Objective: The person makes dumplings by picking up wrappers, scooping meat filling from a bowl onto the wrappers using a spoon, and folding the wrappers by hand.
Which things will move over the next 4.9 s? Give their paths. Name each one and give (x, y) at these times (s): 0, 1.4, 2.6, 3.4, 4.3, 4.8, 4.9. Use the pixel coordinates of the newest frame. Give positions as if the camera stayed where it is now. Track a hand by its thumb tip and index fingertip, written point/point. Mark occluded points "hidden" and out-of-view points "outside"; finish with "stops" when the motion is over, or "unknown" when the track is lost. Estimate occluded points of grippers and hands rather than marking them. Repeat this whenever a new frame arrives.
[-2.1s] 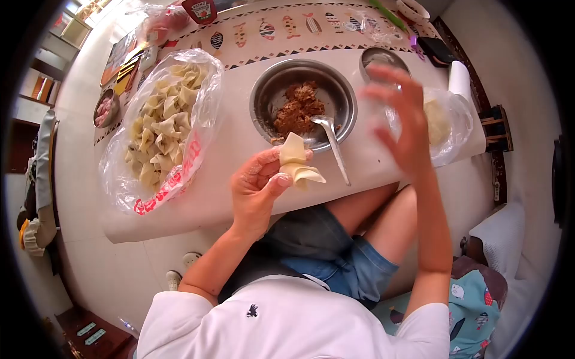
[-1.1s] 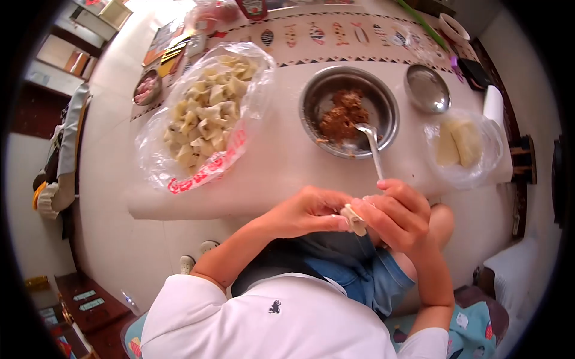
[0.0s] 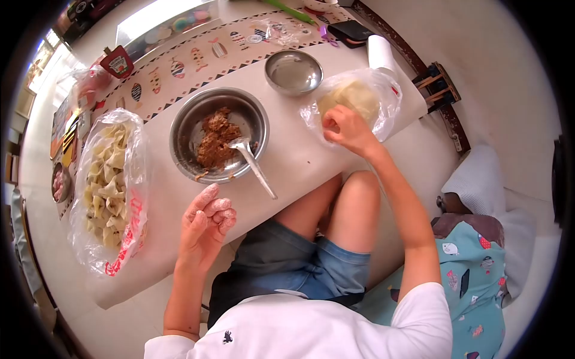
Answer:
metal spoon: (252, 162) (252, 162) (237, 151) (234, 167) (220, 212) (233, 168) (230, 188)
dumpling wrapper: (340, 106) (230, 227) (174, 233) (190, 225) (206, 208) (205, 218) (204, 220)
left hand: (198, 213)/(214, 183) (171, 249)/(221, 211) (148, 236)/(174, 204) (165, 225)/(181, 209) (170, 212)/(200, 188) (171, 218)/(201, 198) (169, 218)/(199, 199)
right hand: (328, 129)/(331, 124) (223, 200)/(223, 196) (249, 169)/(240, 155) (243, 180)/(242, 166) (267, 201)/(248, 204) (296, 161)/(266, 160) (283, 165)/(260, 171)

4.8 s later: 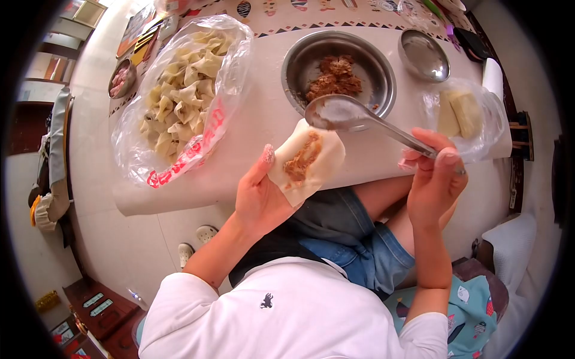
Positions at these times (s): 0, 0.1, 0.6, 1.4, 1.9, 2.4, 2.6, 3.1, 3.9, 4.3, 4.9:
metal spoon: (377, 122) (363, 141) (383, 125) (345, 117) (317, 181) (384, 112) (373, 117) (372, 147) (372, 123) stops
dumpling wrapper: (306, 161) (305, 162) (308, 163) (295, 152) (293, 165) (284, 160) (282, 157) (329, 152) (328, 169) (449, 239) (471, 267)
left hand: (266, 146)/(308, 137) (263, 145)/(308, 137) (265, 146)/(311, 140) (272, 137)/(296, 130) (266, 140)/(301, 142) (256, 146)/(285, 141) (253, 146)/(283, 137) (303, 134)/(332, 131) (278, 151)/(327, 139) (442, 221)/(466, 222) (474, 270)/(475, 261)
right hand: (454, 149)/(418, 131) (436, 146)/(405, 139) (429, 145)/(417, 136) (354, 135)/(354, 123) (343, 205)/(337, 205) (401, 132)/(400, 122) (386, 134)/(383, 122) (393, 179)/(393, 167) (376, 162)/(382, 133) (434, 262)/(437, 269) (459, 279)/(466, 281)

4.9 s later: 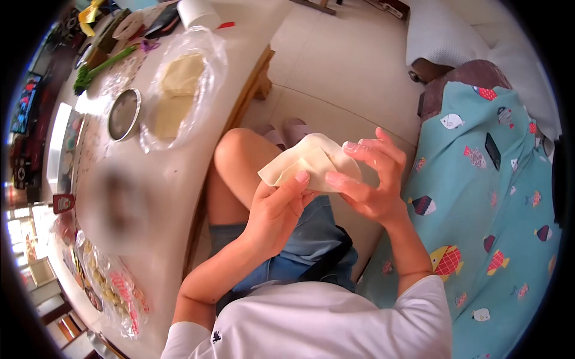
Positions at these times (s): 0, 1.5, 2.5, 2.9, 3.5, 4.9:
dumpling wrapper: (310, 164) (329, 176) (127, 268) (124, 271) (138, 282) hidden
left hand: (302, 170)/(314, 147) (317, 196)/(322, 163) (125, 281)/(125, 260) (132, 280)/(118, 266) (145, 283)/(139, 266) (118, 273)/(116, 248)
right hand: (326, 188)/(334, 178) (337, 176)/(343, 166) (92, 187)/(93, 168) (128, 270)/(119, 267) (132, 279)/(122, 278) (164, 125)/(170, 124)

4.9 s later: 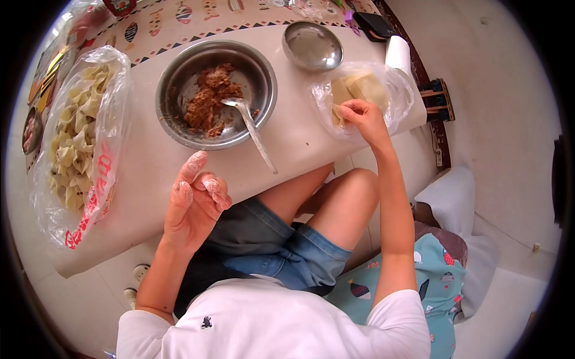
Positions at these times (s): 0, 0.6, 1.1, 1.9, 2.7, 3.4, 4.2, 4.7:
metal spoon: (252, 128) (252, 128) (252, 128) (236, 127) (233, 207) (250, 167) (248, 238) (239, 120)
dumpling wrapper: (343, 101) (360, 76) (197, 205) (195, 180) (201, 198) (197, 202) (178, 185) (186, 188)
left hand: (175, 185)/(202, 148) (231, 207)/(289, 159) (169, 214)/(193, 189) (167, 171)/(194, 154) (158, 184)/(204, 168) (152, 195)/(201, 175) (133, 184)/(171, 162) (138, 189)/(181, 166)
right hand: (343, 110)/(343, 113) (395, 78)/(382, 69) (283, 138)/(270, 120) (259, 149)/(247, 137) (281, 227)/(266, 219) (304, 204)/(286, 179) (271, 257)/(264, 258) (242, 184)/(231, 157)

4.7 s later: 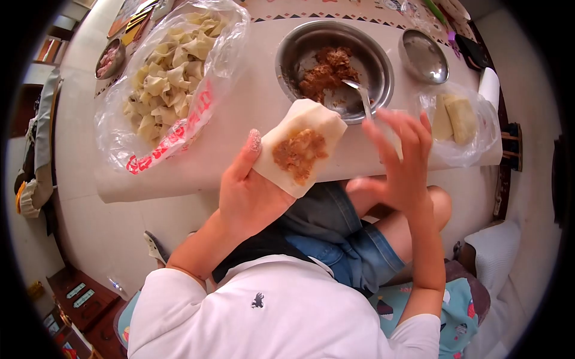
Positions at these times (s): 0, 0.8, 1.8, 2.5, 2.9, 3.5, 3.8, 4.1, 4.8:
dumpling wrapper: (300, 147) (331, 155) (331, 140) (321, 117) (336, 146) (338, 162) (324, 190) (148, 81) hidden
dumpling wrapper: (392, 139) (392, 139) (392, 139) (392, 139) (392, 139) (392, 139) (392, 139) (392, 139) (428, 122)
left hand: (247, 133)/(301, 125) (287, 140)/(341, 134) (325, 147)/(323, 112) (317, 128)/(316, 91) (323, 131)/(340, 111) (333, 169)/(338, 111) (314, 199)/(334, 179) (201, 110)/(226, 54) (320, 164)/(353, 134)
right hand: (356, 161)/(359, 131) (365, 174)/(377, 169) (348, 158)/(354, 157) (421, 54)/(426, 44) (351, 146)/(355, 142) (358, 153)/(355, 139) (347, 198)/(348, 152) (425, 134)/(431, 108) (442, 120)/(435, 119)

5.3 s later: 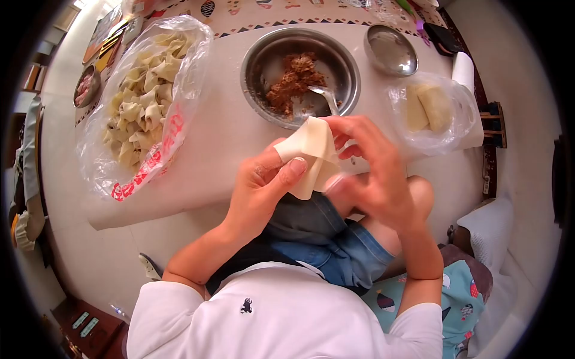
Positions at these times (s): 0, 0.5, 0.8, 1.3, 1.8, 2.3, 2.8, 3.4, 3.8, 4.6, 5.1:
metal spoon: (332, 104) (332, 104) (332, 104) (332, 108) (338, 93) (314, 112) (286, 187) (318, 175) (334, 152) (372, 158) (349, 207)
dumpling wrapper: (310, 157) (301, 118) (244, 177) (211, 164) (239, 189) (212, 171) (259, 148) (267, 158) (267, 168) (264, 162) (247, 148)
left hand: (301, 167)/(313, 154) (241, 158)/(264, 135) (198, 162)/(242, 134) (213, 164)/(217, 165) (224, 203)/(245, 182) (184, 173)/(217, 147) (213, 138)/(255, 120) (217, 147)/(276, 131) (221, 157)/(276, 141) (216, 150)/(261, 137) (197, 144)/(239, 120)
right hand: (328, 156)/(328, 136) (306, 140)/(305, 123) (300, 232)/(305, 214) (341, 136)/(333, 123) (352, 106)/(351, 96) (331, 128)/(326, 116) (313, 222)/(307, 217) (377, 200)/(356, 185) (400, 174)/(374, 161) (423, 208)/(409, 183) (353, 260)/(358, 243)

